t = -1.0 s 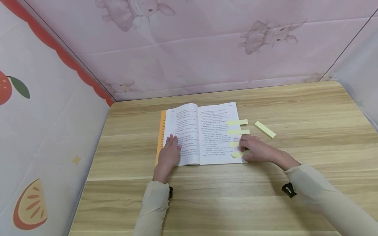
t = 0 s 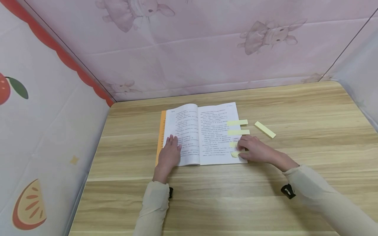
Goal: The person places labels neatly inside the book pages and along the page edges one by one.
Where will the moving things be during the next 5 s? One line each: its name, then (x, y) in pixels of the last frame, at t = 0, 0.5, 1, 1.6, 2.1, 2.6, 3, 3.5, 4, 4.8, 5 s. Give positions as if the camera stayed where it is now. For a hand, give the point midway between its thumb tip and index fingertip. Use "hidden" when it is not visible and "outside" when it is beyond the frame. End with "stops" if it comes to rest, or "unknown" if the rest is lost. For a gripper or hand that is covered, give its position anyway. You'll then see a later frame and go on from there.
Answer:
right hand: (237, 154) (233, 155) (233, 156) (234, 156) (235, 160) (238, 159) (234, 159) (241, 160) (233, 158) (245, 159) (247, 156)

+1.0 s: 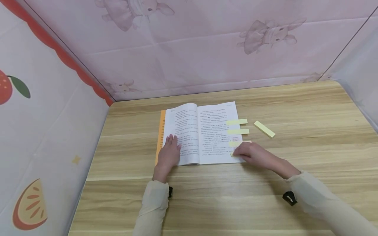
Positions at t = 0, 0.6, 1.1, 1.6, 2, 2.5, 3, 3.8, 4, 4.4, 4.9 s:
yellow sticky label strip: (233, 155) hidden hidden (234, 154) (236, 153) (239, 152) (239, 152) (239, 153) (240, 153) (243, 150) (243, 150)
right hand: (233, 155) (233, 155) (235, 160) (238, 158) (233, 158) (240, 159) (233, 157) (245, 158) (247, 156) (253, 147) (261, 145)

